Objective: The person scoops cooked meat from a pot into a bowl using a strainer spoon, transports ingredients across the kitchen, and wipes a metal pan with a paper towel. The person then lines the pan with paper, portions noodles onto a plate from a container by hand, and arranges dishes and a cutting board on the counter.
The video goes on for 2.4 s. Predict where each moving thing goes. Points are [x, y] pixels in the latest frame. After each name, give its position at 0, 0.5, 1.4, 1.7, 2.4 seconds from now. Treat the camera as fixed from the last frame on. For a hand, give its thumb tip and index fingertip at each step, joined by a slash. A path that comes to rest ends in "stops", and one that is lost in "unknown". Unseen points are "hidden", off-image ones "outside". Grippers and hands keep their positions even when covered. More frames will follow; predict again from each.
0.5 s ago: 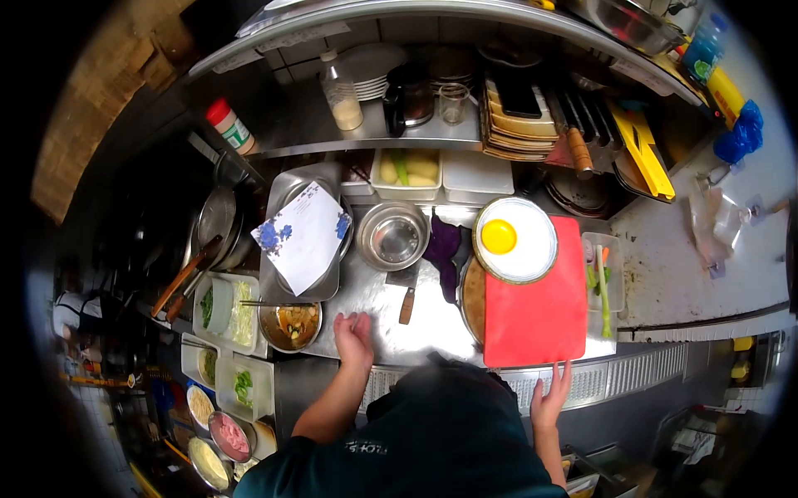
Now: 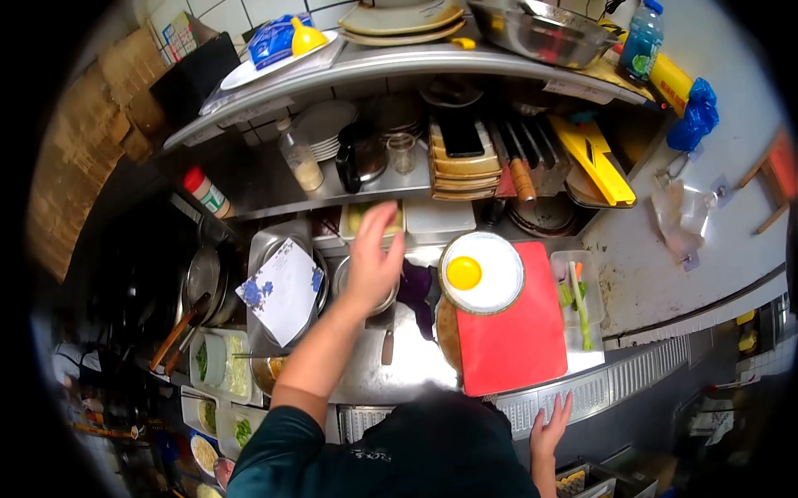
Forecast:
left hand: [399, 233]/[395, 208] [451, 80]/[447, 63] [449, 110]/[450, 100] [420, 87]/[418, 74] [397, 103]/[389, 105]
right hand: [544, 413]/[558, 397] [555, 428]/[575, 415] [557, 423]/[576, 410] [560, 430]/[580, 418] [552, 427]/[569, 413]

